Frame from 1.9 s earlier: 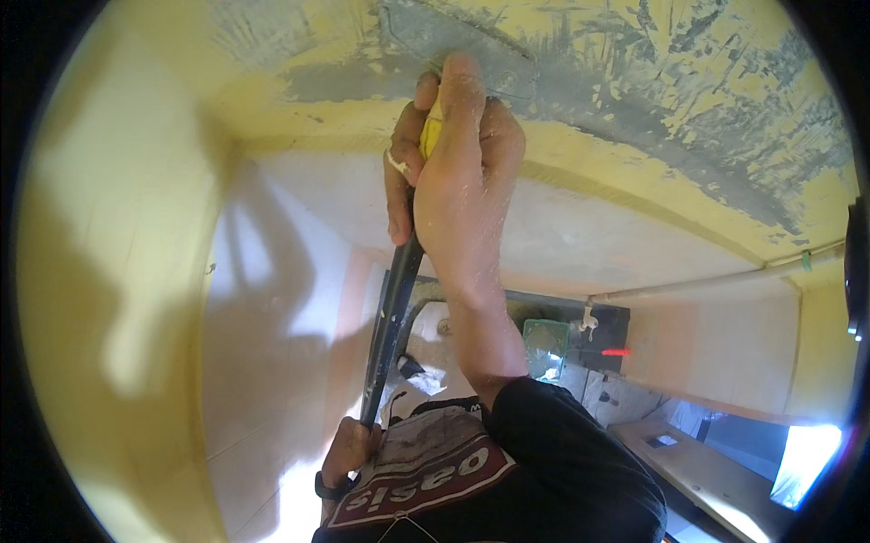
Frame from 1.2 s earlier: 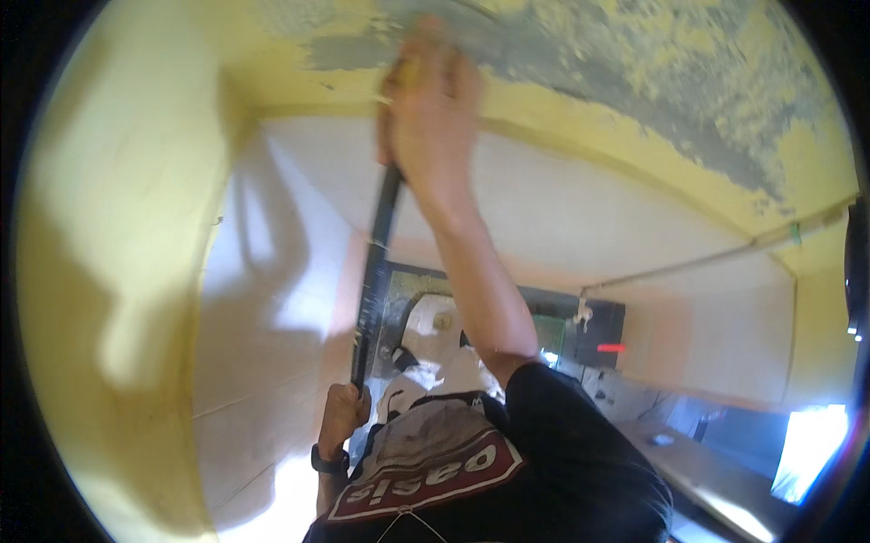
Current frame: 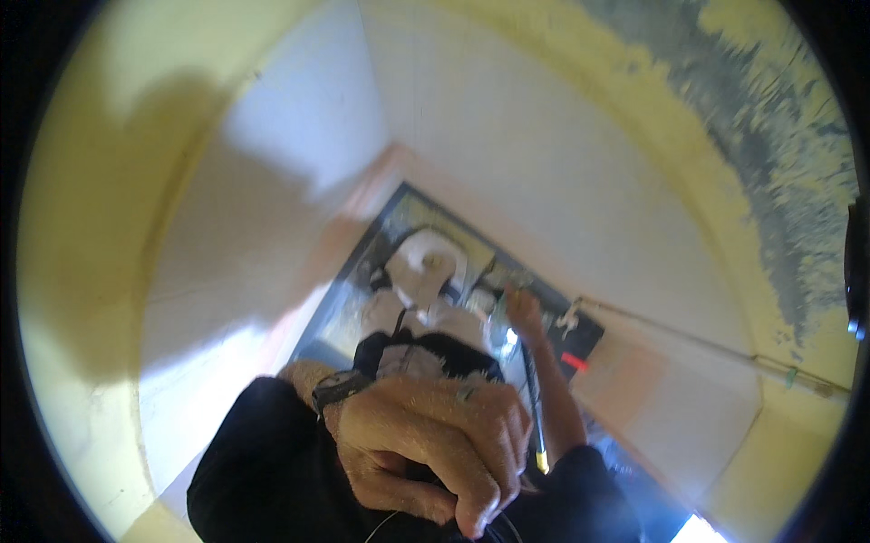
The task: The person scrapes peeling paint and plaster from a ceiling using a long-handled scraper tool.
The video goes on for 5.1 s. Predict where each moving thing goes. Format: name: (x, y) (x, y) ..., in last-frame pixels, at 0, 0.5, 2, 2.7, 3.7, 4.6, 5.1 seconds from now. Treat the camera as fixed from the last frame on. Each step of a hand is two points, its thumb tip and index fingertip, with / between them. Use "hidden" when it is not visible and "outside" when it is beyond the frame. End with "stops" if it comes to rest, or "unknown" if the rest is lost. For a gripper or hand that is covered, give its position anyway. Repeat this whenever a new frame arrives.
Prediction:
long-handled scraper with black shaft and yellow collar: (530, 373) (541, 364) (541, 233) (532, 190) (530, 193) (561, 182) (565, 173)
left hand: (470, 525)/(461, 527) (536, 512)/(561, 499) (393, 288)/(398, 238) (354, 313)/(353, 318) (357, 314)/(348, 324) (350, 312)/(338, 330) (347, 309)/(336, 327)
right hand: (510, 297)/(511, 291) (524, 307)/(529, 315) (720, 151)/(652, 124) (712, 108)/(643, 86) (713, 107)/(645, 91) (753, 102)/(688, 72) (776, 90)/(705, 56)

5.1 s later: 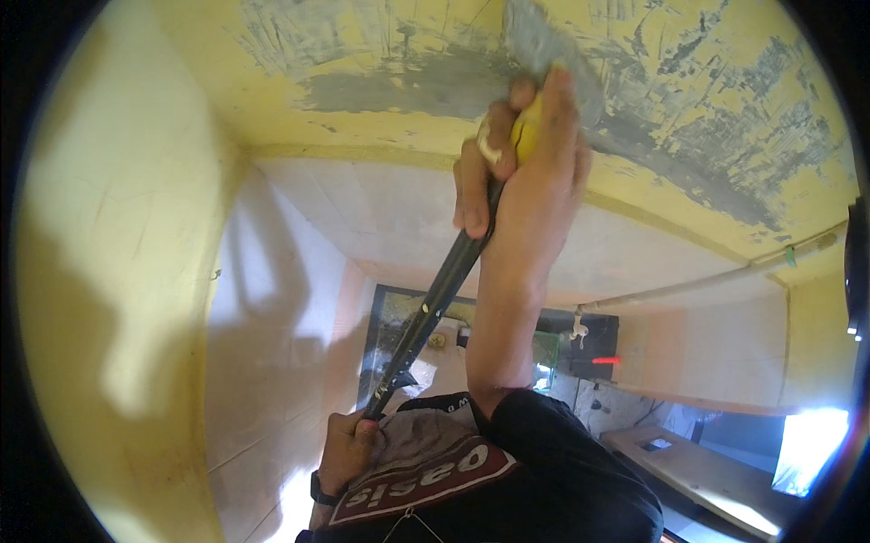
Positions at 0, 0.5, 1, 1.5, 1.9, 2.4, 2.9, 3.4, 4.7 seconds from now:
long-handled scraper with black shaft and yellow collar: (466, 251) (456, 255) (445, 261) (451, 256) (439, 253) (431, 240) (421, 268) (420, 245) (382, 281)
left hand: (371, 421)/(372, 438) (363, 420)/(367, 438) (358, 419)/(359, 444) (364, 408)/(365, 431) (363, 418)/(363, 438) (364, 410)/(369, 433) (361, 421)/(362, 447) (363, 416)/(365, 445) (337, 398)/(344, 426)
right hand: (579, 74)/(507, 99) (499, 194)/(456, 161) (481, 206)/(459, 154) (487, 194)/(453, 150) (463, 189)/(440, 142) (451, 169)/(412, 136) (437, 203)/(411, 167) (441, 169)/(415, 129) (430, 131)/(413, 97)

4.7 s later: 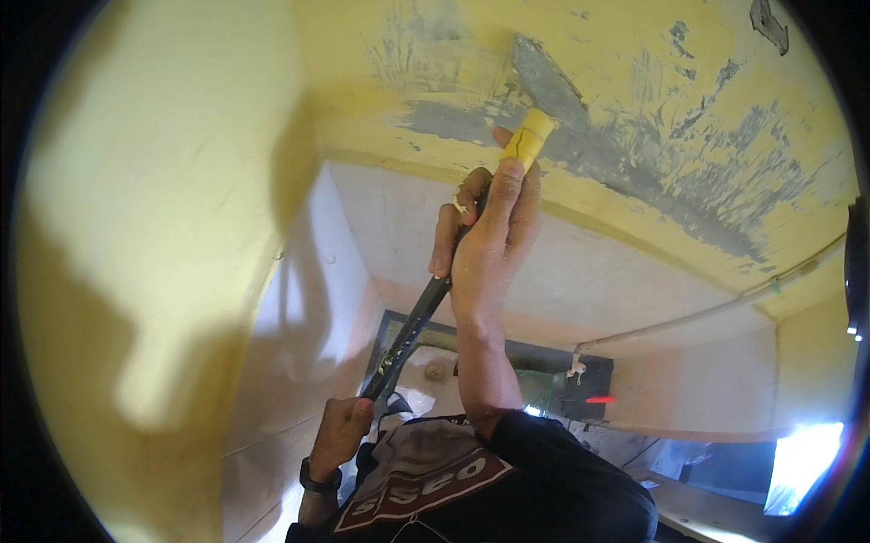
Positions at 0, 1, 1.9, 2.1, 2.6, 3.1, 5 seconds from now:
long-handled scraper with black shaft and yellow collar: (442, 282) (500, 241) (459, 273) (465, 267) (528, 233) (542, 316) (474, 287)
left hand: (365, 398)/(363, 429) (412, 380)/(400, 409) (362, 436)/(363, 451) (364, 431)/(361, 449) (385, 407)/(387, 408) (193, 482)/(100, 373) (386, 437)/(393, 439)
right hand: (518, 163)/(498, 135) (609, 74)/(559, 52) (504, 196)/(471, 172) (514, 188)/(485, 157) (597, 135)/(547, 102) (628, 204)/(596, 170) (525, 214)/(485, 196)

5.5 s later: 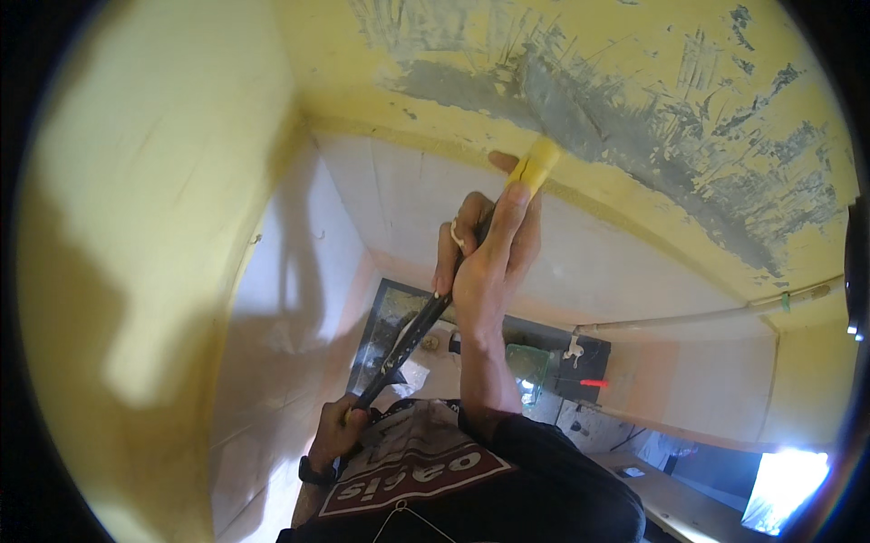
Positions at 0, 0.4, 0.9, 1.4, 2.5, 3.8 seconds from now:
long-handled scraper with black shaft and yellow collar: (455, 278) (519, 270) (478, 321) (462, 378) (511, 368) (462, 266)
left hand: (368, 408)/(370, 411) (391, 398)/(392, 391) (408, 397)/(406, 377) (405, 407)/(400, 390) (502, 366)/(500, 361) (456, 215)/(474, 214)
right hand: (541, 178)/(499, 151) (625, 193)/(558, 137) (456, 310)/(465, 317) (445, 371)/(456, 379) (507, 368)/(500, 376) (515, 411)/(523, 410)

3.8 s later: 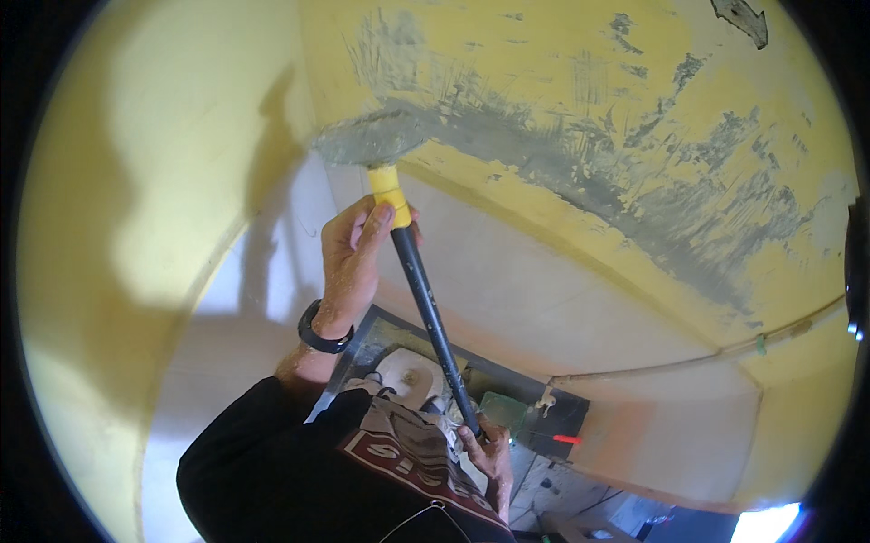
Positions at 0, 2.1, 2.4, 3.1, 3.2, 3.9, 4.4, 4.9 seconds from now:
long-handled scraper with black shaft and yellow collar: (413, 271) (541, 295) (533, 294) (526, 312) (522, 310) (506, 303) (497, 298) (495, 314)
right hand: (457, 429)/(468, 433) (496, 451)/(492, 458) (490, 454)/(487, 462) (496, 507)/(488, 501) (487, 516)/(495, 499) (483, 508)/(499, 490) (477, 511)/(486, 502) (456, 509)/(478, 507)

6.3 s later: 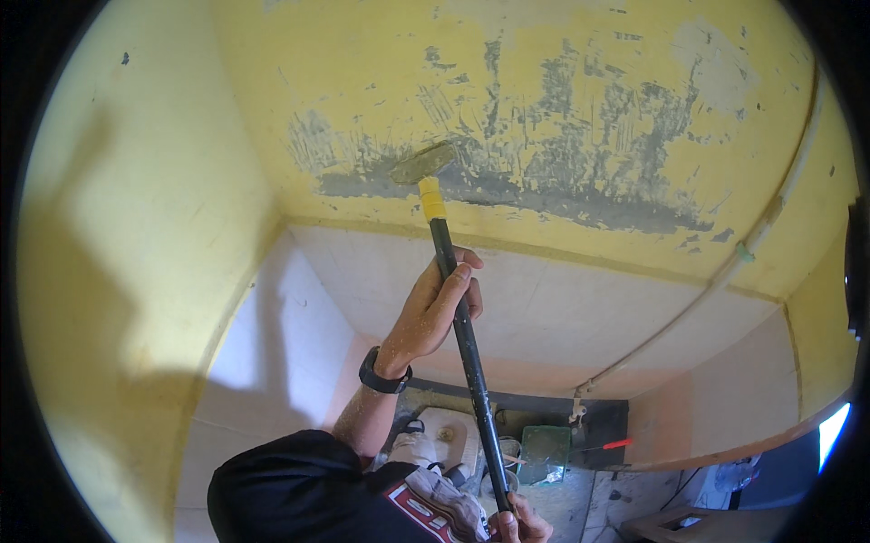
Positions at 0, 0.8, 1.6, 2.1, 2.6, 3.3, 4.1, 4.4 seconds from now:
long-handled scraper with black shaft and yellow collar: (462, 323) (536, 307) (520, 289) (502, 254) (513, 293) (459, 216) (491, 293) (489, 295)
left hand: (462, 263)/(478, 266) (557, 269)/(557, 265) (544, 250)/(545, 248) (520, 201)/(523, 200) (528, 258)/(531, 254) (454, 131)/(465, 136) (500, 261)/(503, 259) (499, 263)/(500, 257)
right hand: (507, 509)/(505, 496) (534, 501)/(523, 489) (499, 497)/(493, 497) (511, 471)/(500, 465) (527, 497)/(511, 492) (513, 456)/(501, 444) (530, 505)/(521, 497) (529, 506)/(520, 497)

